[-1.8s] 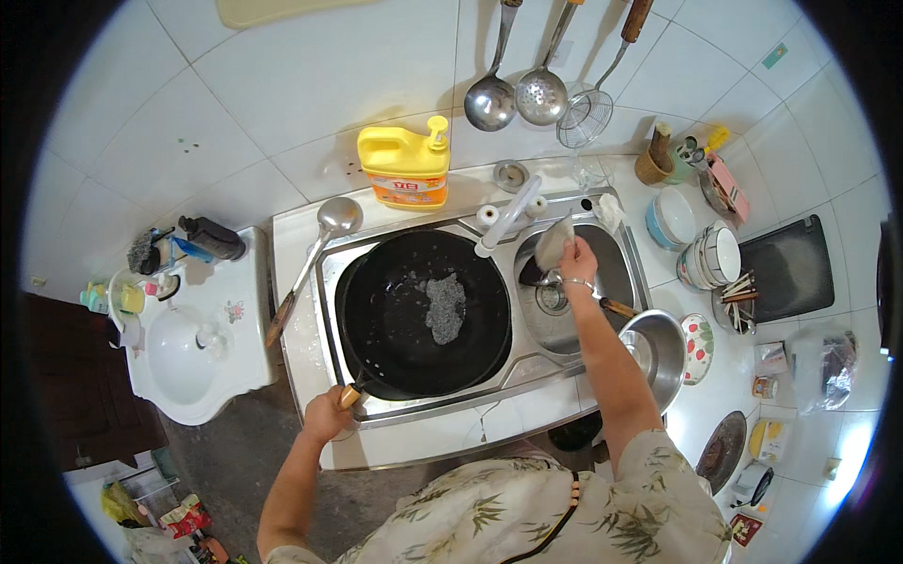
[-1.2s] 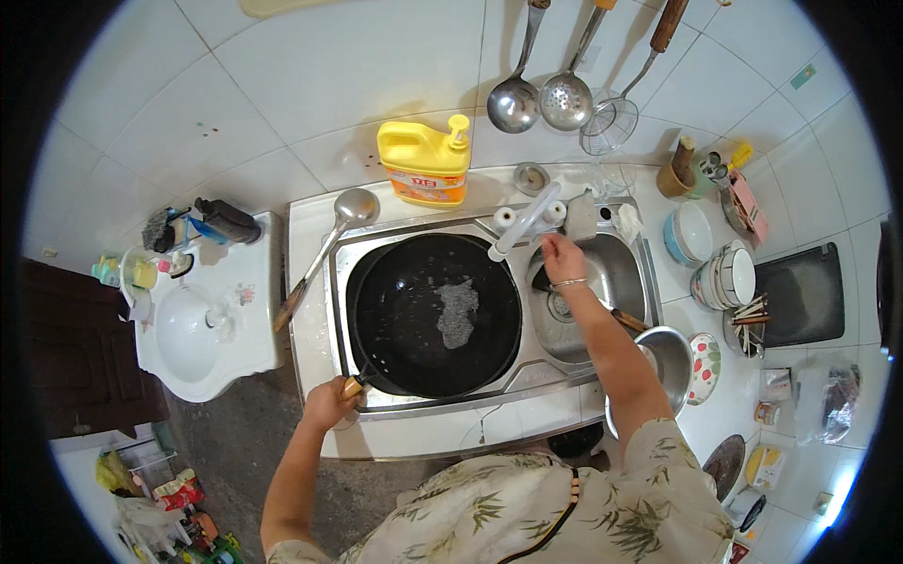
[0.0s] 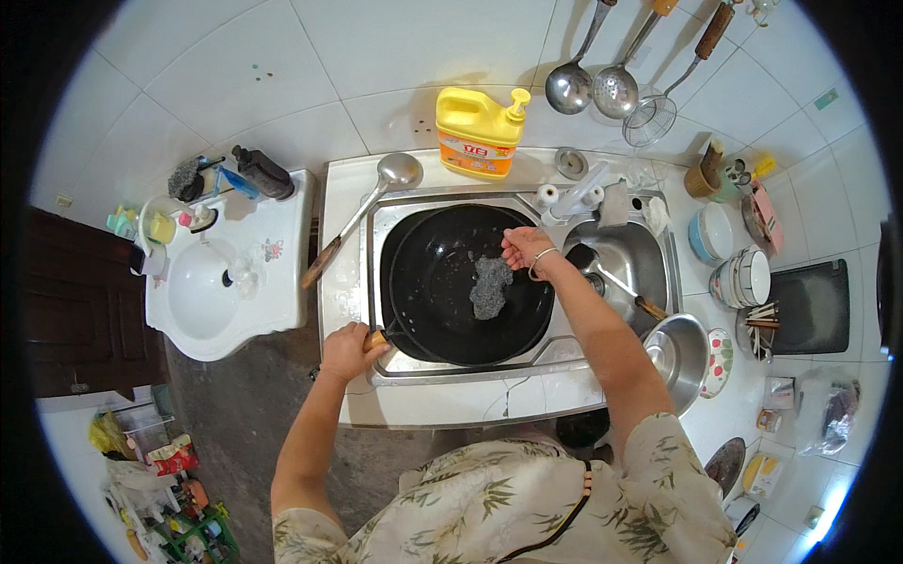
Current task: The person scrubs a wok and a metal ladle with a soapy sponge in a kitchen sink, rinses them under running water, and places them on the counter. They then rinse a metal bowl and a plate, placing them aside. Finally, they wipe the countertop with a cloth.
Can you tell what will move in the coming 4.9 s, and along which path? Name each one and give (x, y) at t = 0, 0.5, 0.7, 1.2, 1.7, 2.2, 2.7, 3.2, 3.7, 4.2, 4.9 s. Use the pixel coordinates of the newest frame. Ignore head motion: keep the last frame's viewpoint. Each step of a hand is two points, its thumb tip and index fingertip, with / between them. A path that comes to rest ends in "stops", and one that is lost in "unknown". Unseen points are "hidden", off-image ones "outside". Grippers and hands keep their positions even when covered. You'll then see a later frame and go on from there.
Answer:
metal ladle with wooden handle: (364, 210) (368, 207) (369, 214) (423, 263) (482, 311) (478, 310) (482, 307) (471, 283) (456, 299) (462, 308) (471, 293)
steel wool scrubber: (490, 286) (481, 269) (477, 272) (520, 258) (507, 264) (487, 282) (472, 309) (466, 313) (497, 262) (505, 256) (488, 278)
left hand: (387, 347)/(365, 337) (331, 273)/(327, 247) (334, 274)/(332, 253) (401, 329)/(405, 325) (458, 372)/(461, 372) (459, 368)/(463, 369) (458, 351)/(468, 352) (440, 349)/(433, 322) (417, 352)/(416, 326) (416, 367)/(417, 341) (436, 348)/(433, 322)
right hand: (506, 229)/(507, 246) (488, 302)/(489, 269) (495, 288)/(495, 256) (529, 249)/(524, 245) (510, 285)/(510, 262) (497, 285)/(490, 272) (485, 325)/(473, 309) (480, 343)/(461, 322) (500, 291)/(492, 276) (513, 275)/(498, 259) (498, 304)/(484, 288)

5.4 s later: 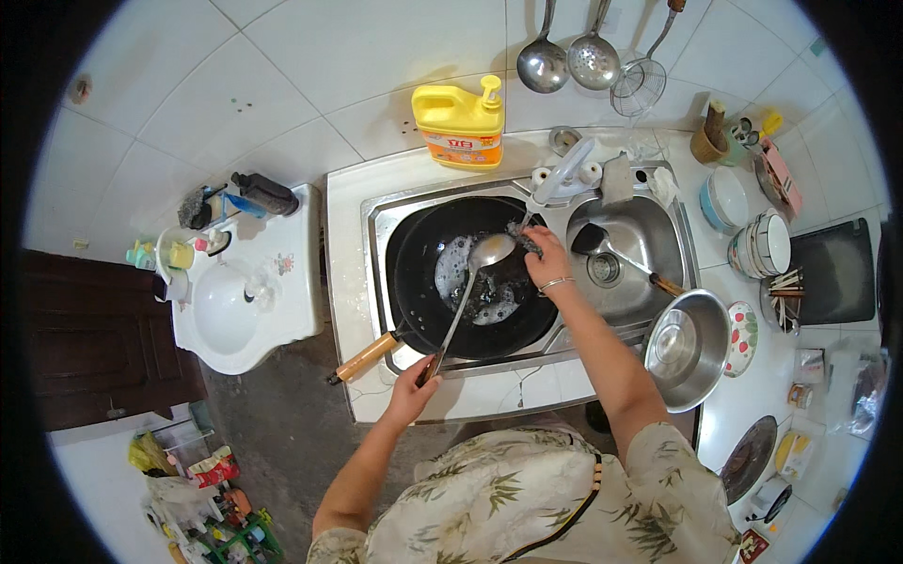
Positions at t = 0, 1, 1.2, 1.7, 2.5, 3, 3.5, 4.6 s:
metal ladle with wooden handle: (463, 300) (475, 286) (484, 283) (479, 287) (502, 313) (476, 300) (476, 294) (491, 297)
steel wool scrubber: (528, 240) (537, 252) (546, 258) (505, 249) (520, 252) (485, 300) (525, 266) (577, 278)
left hand: (441, 380)/(435, 358) (446, 366)/(438, 340) (451, 355)/(444, 328) (440, 352)/(436, 323) (474, 364)/(489, 360) (460, 348)/(472, 343) (458, 360)/(463, 349) (468, 366)/(456, 342)
right hand: (530, 254)/(523, 231) (537, 267)/(539, 245) (547, 270)/(551, 252) (503, 294)/(492, 275) (531, 257)/(529, 234) (496, 299)/(485, 281) (530, 281)/(532, 256) (575, 288)/(579, 267)

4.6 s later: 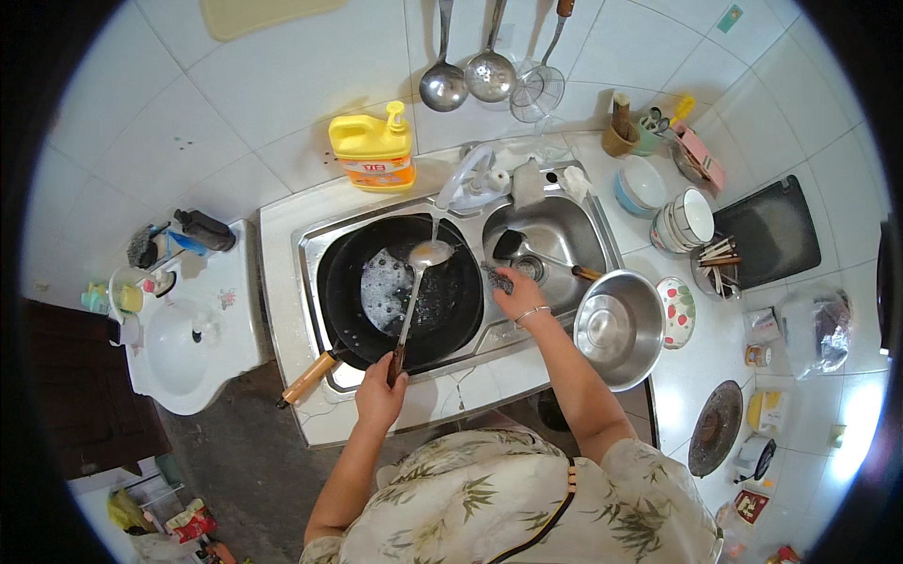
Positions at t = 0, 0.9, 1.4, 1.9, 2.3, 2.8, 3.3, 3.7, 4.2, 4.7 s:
black wok with wooden handle: (404, 293) (404, 293) (404, 293) (404, 293) (404, 293) (403, 294) (404, 294) (406, 294) (403, 296) (390, 311)
metal ladle with wooden handle: (412, 302) (492, 281) (519, 273) stops
steel wool scrubber: (498, 279) (555, 249) (528, 253) (498, 200) (467, 237) (433, 277) (364, 325) (412, 307) (459, 293) (432, 273)
left hand: (405, 375)/(390, 353) (497, 334)/(483, 317) (490, 313)/(484, 302) (442, 302)/(435, 291) (367, 313)/(355, 301) (333, 358)/(321, 340) (344, 379)/(328, 374) (342, 375)/(325, 370) (347, 383)/(338, 380) (307, 412)/(301, 402)
right hand: (497, 289)/(499, 269) (552, 256)/(554, 239) (533, 257)/(531, 244) (498, 211)/(507, 190) (440, 204)/(449, 195) (444, 293)/(439, 278) (372, 337)/(366, 321) (408, 308)/(408, 293) (455, 289)/(460, 278) (429, 258)/(433, 258)

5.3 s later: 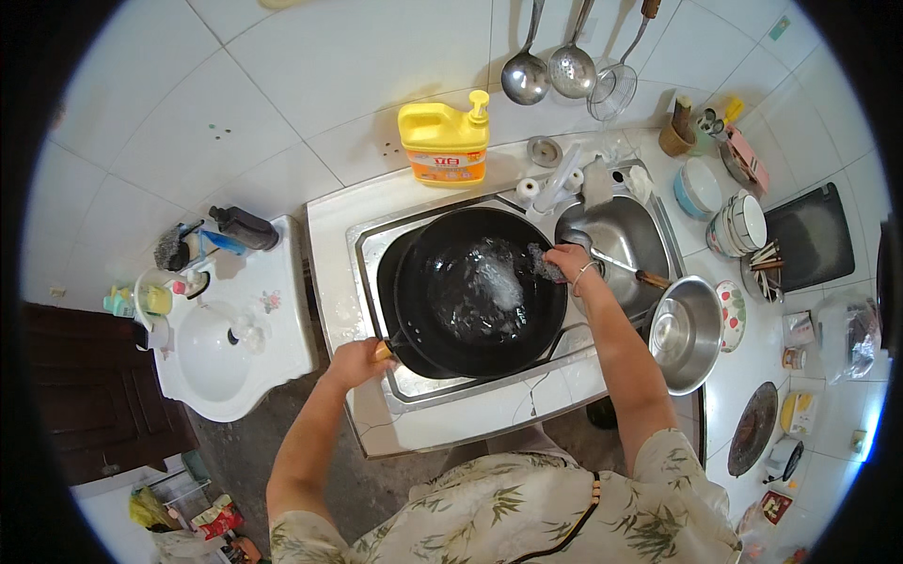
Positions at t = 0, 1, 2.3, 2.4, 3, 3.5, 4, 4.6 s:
steel wool scrubber: (546, 264) (457, 336) (473, 224) (503, 260) (526, 286) (408, 293) (524, 314) (472, 252)
right hand: (541, 255)/(546, 249) (469, 350)/(453, 334) (471, 246)/(470, 219) (488, 277)/(495, 251) (552, 298)/(531, 288) (422, 315)/(413, 290) (539, 342)/(529, 323) (487, 281)/(472, 258)

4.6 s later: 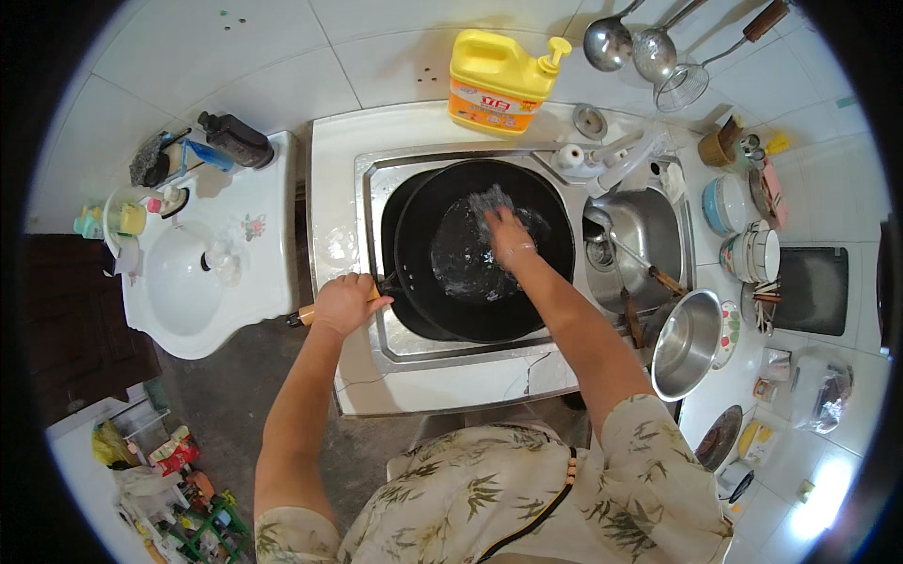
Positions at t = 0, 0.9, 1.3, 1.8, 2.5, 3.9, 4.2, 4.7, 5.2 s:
steel wool scrubber: (490, 206) (471, 304) (419, 198) (481, 195) (407, 250) (438, 292) (507, 197) (541, 241) (416, 216)
right hand: (499, 240)/(489, 212) (486, 320)/(469, 302) (412, 225)/(418, 193) (488, 219)/(474, 199) (410, 279)/(409, 245) (442, 312)/(442, 289) (495, 189)/(501, 192) (552, 259)/(547, 249) (415, 242)/(421, 204)

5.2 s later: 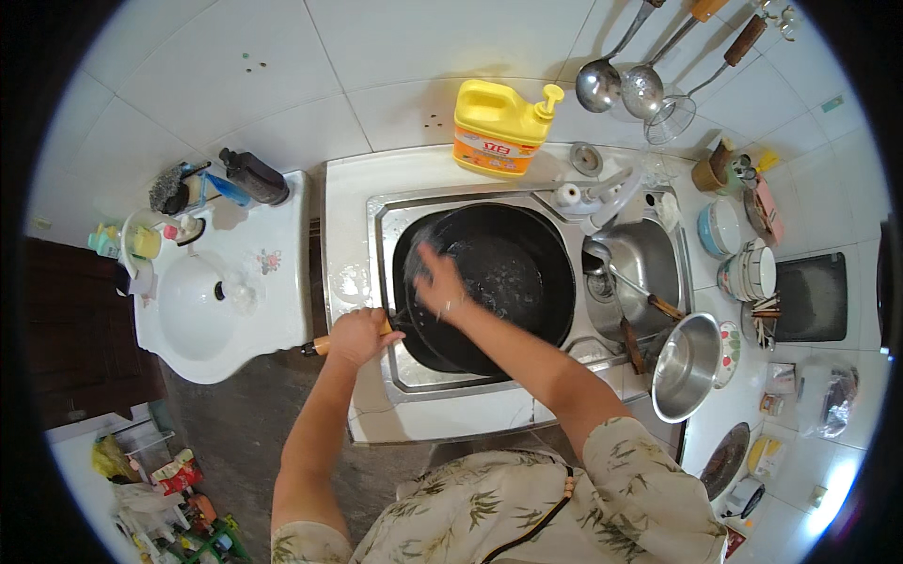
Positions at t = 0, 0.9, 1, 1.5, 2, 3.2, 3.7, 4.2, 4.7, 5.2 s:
black wok with wooden handle: (490, 288) (486, 284) (487, 283) (487, 287) (487, 285) (487, 286) (486, 286) (491, 292) (510, 311) (556, 327)
steel wool scrubber: (420, 255) (508, 360) (459, 362) (509, 272) (549, 291) (598, 339) (601, 351) (601, 351) (601, 351) hidden
left hand: (403, 336)/(373, 324) (401, 334)/(374, 321) (400, 335)/(374, 322) (399, 335)/(373, 322) (397, 334)/(372, 319) (397, 331)/(370, 322) (395, 334)/(371, 323) (395, 333)/(372, 321) (396, 354)/(373, 338) (426, 394)/(424, 379)
right hand: (420, 280)/(424, 244) (543, 358)/(517, 346) (488, 368)/(465, 345) (507, 282)/(516, 258) (559, 287)/(560, 261) (583, 336)/(598, 322) (577, 281)/(582, 283) (565, 259)/(576, 261) (593, 262)/(605, 263) (639, 251)/(651, 248)

